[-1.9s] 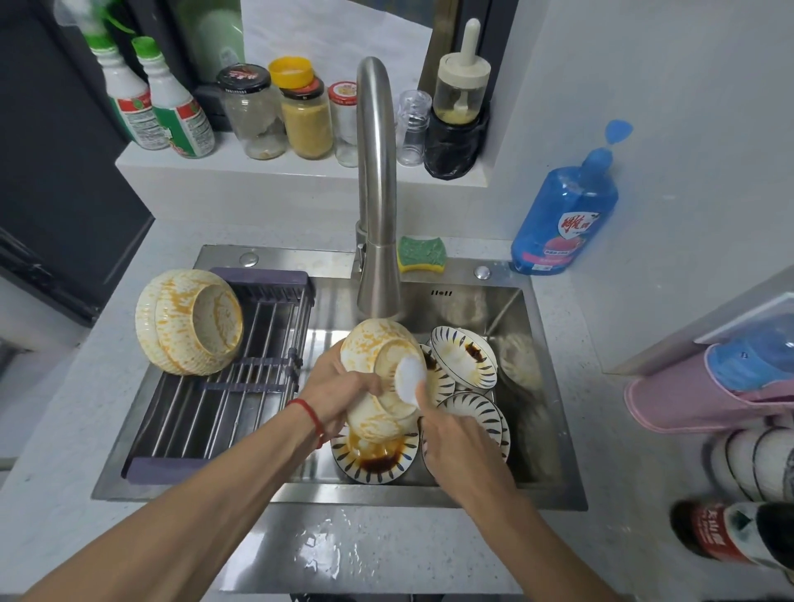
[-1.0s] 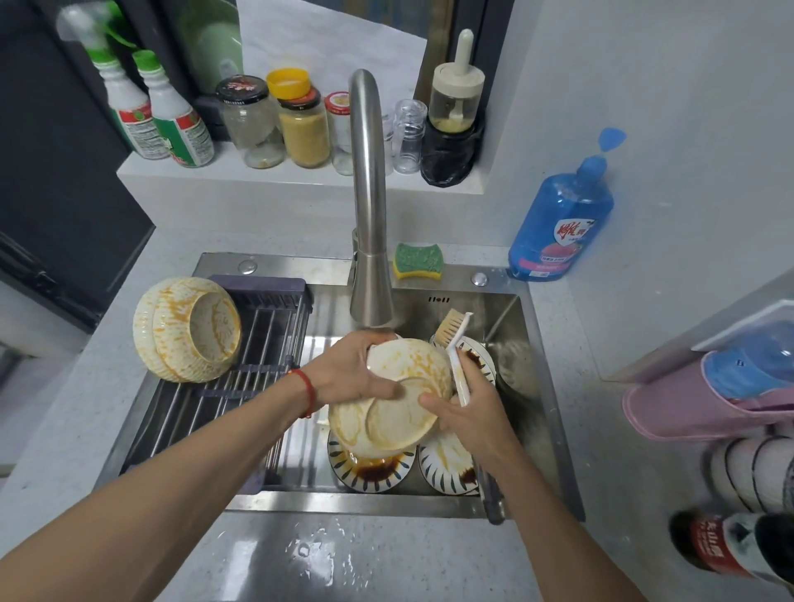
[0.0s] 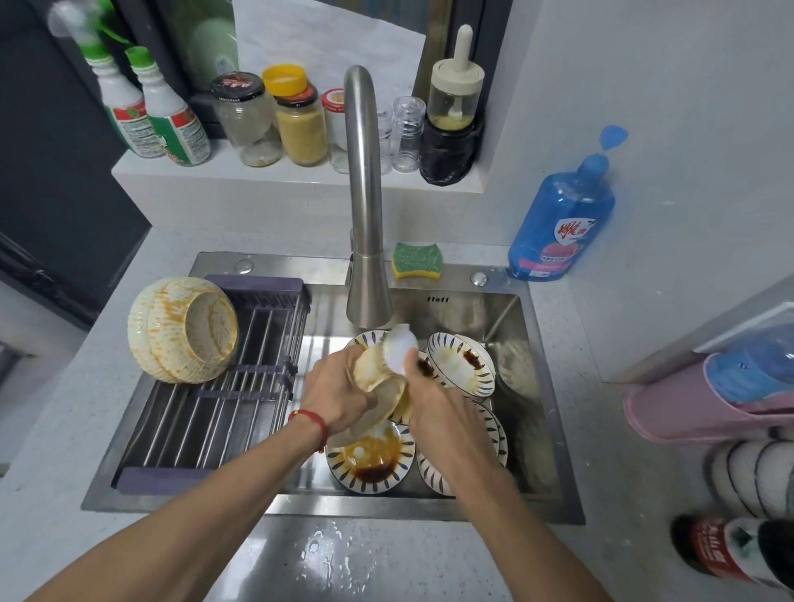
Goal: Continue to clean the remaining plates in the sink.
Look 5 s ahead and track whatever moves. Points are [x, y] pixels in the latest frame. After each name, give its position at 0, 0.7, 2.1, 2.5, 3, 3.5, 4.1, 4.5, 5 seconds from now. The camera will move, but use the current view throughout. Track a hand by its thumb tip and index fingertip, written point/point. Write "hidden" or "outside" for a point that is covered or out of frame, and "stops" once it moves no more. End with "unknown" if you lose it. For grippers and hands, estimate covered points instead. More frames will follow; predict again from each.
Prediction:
white plate with dark striped rim: [372, 395] [354, 385] [249, 339] [228, 320] [220, 325] [212, 327] [233, 325] [223, 328] [214, 323]
white long-handled dish brush: [407, 364] [395, 365] [337, 354] [370, 402] [374, 402] [370, 405] [370, 411] [370, 402] [409, 393]
left hand: [379, 399]/[378, 365] [352, 400]/[348, 368] [226, 348]/[205, 313] [223, 302]/[201, 298] [208, 312]/[179, 305] [206, 326]/[186, 303] [211, 322]/[194, 319] [197, 320]/[155, 298] [249, 342]/[241, 322]
right hand: [415, 404]/[409, 340] [398, 395]/[395, 345] [346, 364]/[338, 334] [377, 415]/[368, 386] [383, 419]/[373, 392] [377, 417]/[369, 390] [377, 422]/[368, 400] [377, 410]/[369, 387] [410, 392]/[401, 365]

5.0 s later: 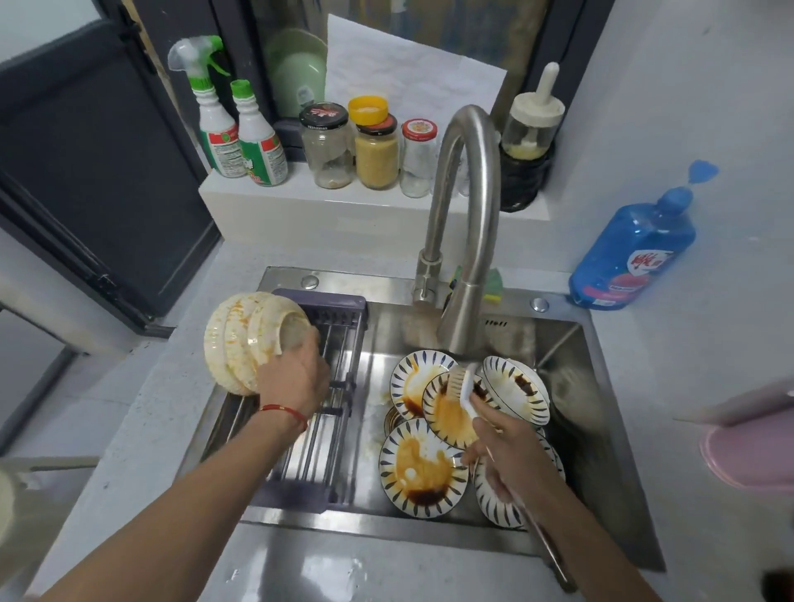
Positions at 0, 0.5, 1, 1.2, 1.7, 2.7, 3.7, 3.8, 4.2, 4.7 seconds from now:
white long-handled dish brush: [478, 420] [573, 373] [633, 228] [639, 224] [641, 222] [633, 233] [622, 245] [625, 243] [588, 264] [538, 386]
left hand: [317, 359]/[310, 340] [566, 320]/[580, 341] [640, 210]/[635, 231] [652, 204]/[645, 224] [655, 201]/[644, 219] [638, 212]/[636, 228] [629, 227]/[628, 243] [632, 225]/[631, 242] [589, 251]/[591, 265] [514, 365]/[522, 368]
right hand: [479, 419]/[468, 390] [581, 346]/[566, 363] [695, 210]/[685, 151] [694, 209]/[690, 149] [694, 225]/[684, 161] [698, 223]/[686, 155] [687, 237]/[682, 159] [685, 243]/[675, 165] [698, 221]/[706, 144] [534, 401]/[525, 393]

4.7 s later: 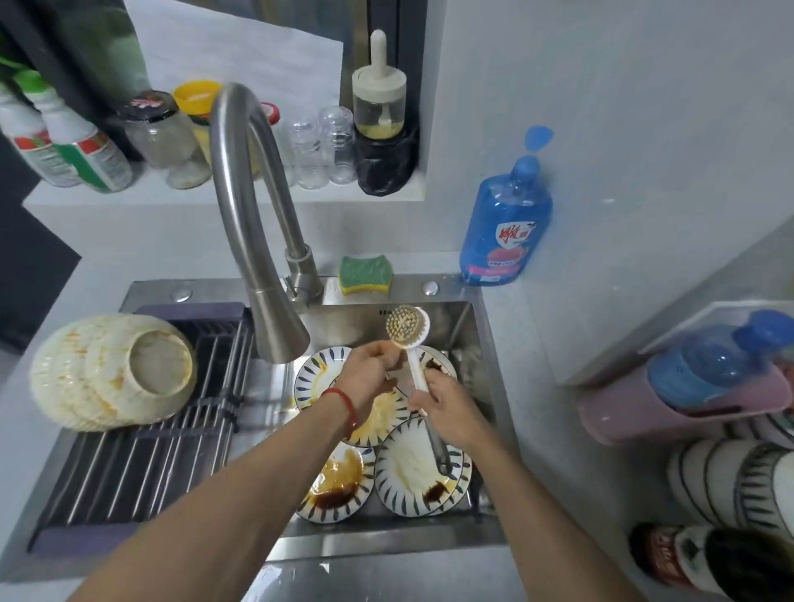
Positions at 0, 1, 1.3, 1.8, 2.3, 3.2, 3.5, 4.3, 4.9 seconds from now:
white plate with dark striped rim: [419, 465] [386, 415] [363, 418] [364, 402] [334, 404] [348, 424] [351, 423] [363, 422] [339, 392]
white long-handled dish brush: [418, 376] [432, 446] [359, 411] [333, 402] [383, 435] [389, 432] [392, 453] [343, 424] [361, 446]
left hand: [395, 356]/[403, 359] [352, 459]/[357, 426] [337, 461]/[354, 418] [337, 457]/[359, 406] [310, 442]/[331, 406] [329, 466]/[340, 398] [335, 469]/[342, 401] [334, 449]/[364, 415] [315, 437]/[328, 388]
right hand: [413, 393]/[404, 385] [445, 469]/[433, 436] [378, 455]/[363, 398] [365, 445]/[340, 382] [412, 463]/[383, 417] [406, 464]/[392, 414] [410, 487]/[393, 437] [381, 460]/[344, 404] [397, 476]/[363, 430]

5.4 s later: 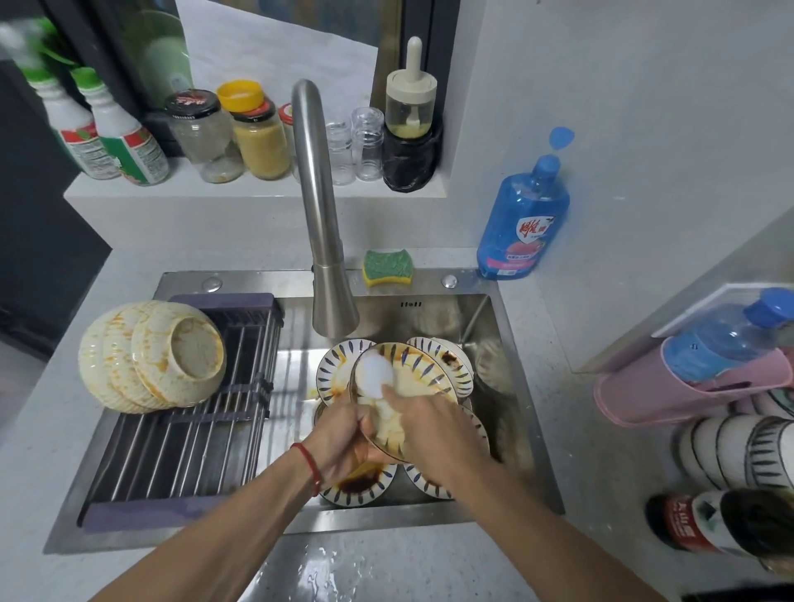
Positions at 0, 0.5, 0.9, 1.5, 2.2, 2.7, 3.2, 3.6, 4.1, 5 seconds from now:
white plate with dark striped rim: [404, 400] [396, 387] [391, 385] [389, 390] [395, 392] [390, 386] [380, 396] [373, 395] [358, 394] [339, 385]
white long-handled dish brush: [386, 391] [399, 407] [403, 419] [441, 419] [468, 377] [460, 368] [410, 377] [430, 375] [423, 380] [416, 397]
left hand: [374, 438]/[399, 399] [372, 433]/[392, 378] [365, 428]/[383, 373] [360, 433]/[377, 370] [340, 377]/[358, 384] [405, 391]/[398, 373] [390, 404]/[391, 371] [373, 412]/[380, 372] [347, 418]/[353, 376] [337, 402]/[337, 371]
right hand: [414, 425]/[385, 378] [438, 434]/[404, 383] [437, 447]/[406, 395] [465, 444]/[434, 399] [425, 408]/[444, 382] [463, 381]/[453, 354] [437, 405]/[424, 356] [442, 388]/[430, 352] [437, 390]/[427, 359] [420, 418]/[416, 379]

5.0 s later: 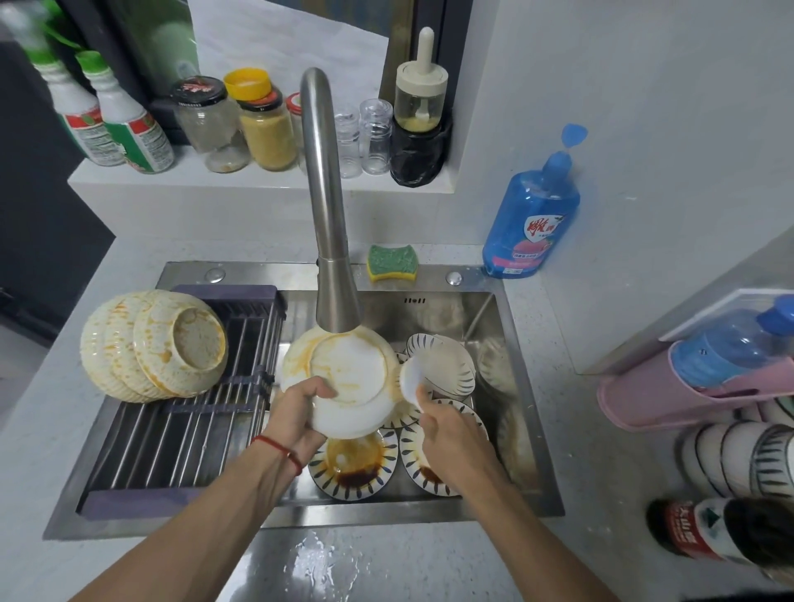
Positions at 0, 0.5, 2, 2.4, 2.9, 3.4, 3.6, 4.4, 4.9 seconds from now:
white plate with dark striped rim: [341, 380] [339, 381] [374, 396] [374, 391] [378, 396] stops
white long-handled dish brush: [418, 395] [407, 398] [407, 387] [417, 418] [411, 400] [411, 421] [468, 384] [404, 364] [417, 359]
left hand: [339, 397]/[339, 366] [343, 395]/[349, 368] [380, 412]/[369, 358] [376, 408]/[369, 359] [381, 409]/[370, 361] [377, 403]/[369, 354] [395, 398]/[386, 355] [387, 401]/[388, 353] [375, 412]/[387, 367]
right hand: [422, 416]/[419, 377] [419, 441]/[414, 377] [429, 422]/[414, 367] [432, 443]/[420, 388] [429, 427]/[417, 374] [423, 454]/[410, 402] [437, 402]/[453, 360] [434, 392]/[416, 336] [436, 390]/[421, 336]

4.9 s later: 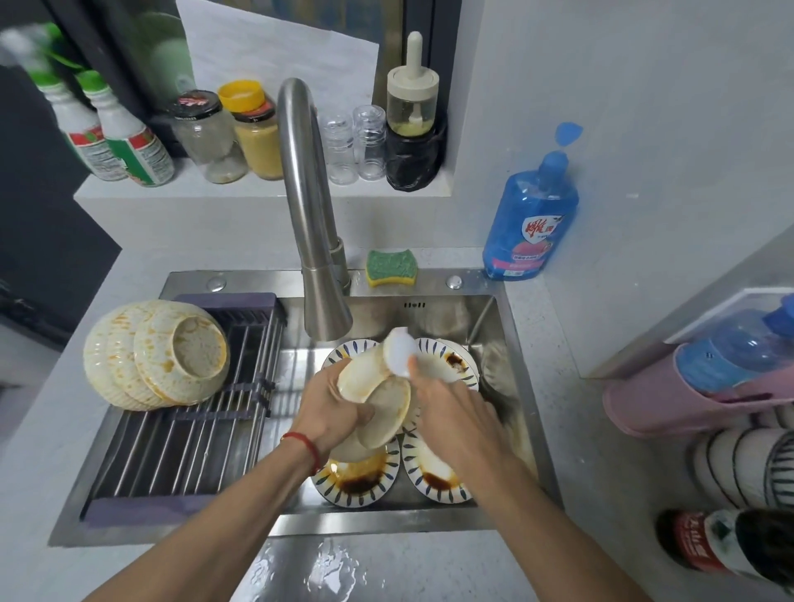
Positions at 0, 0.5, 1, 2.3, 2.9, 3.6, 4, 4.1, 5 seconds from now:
white plate with dark striped rim: [372, 402] [351, 407] [339, 406] [340, 415] [320, 407] [180, 358] [186, 351] stops
white long-handled dish brush: [408, 366] [399, 372] [401, 381] [382, 381] [395, 391] [355, 401] [371, 428] [372, 429] [412, 435]
left hand: [368, 420]/[379, 374] [349, 428]/[352, 377] [326, 430]/[340, 378] [346, 426]/[351, 376] [311, 431]/[319, 382] [188, 367]/[160, 335] [204, 341]/[175, 323] [207, 342]/[178, 327] [263, 370]/[266, 354]
right hand: [428, 398]/[413, 342] [410, 392]/[402, 346] [411, 395]/[400, 360] [392, 418]/[379, 358] [403, 404]/[392, 379] [363, 419]/[353, 389] [378, 449]/[369, 417] [384, 449]/[374, 420] [413, 449]/[405, 421]

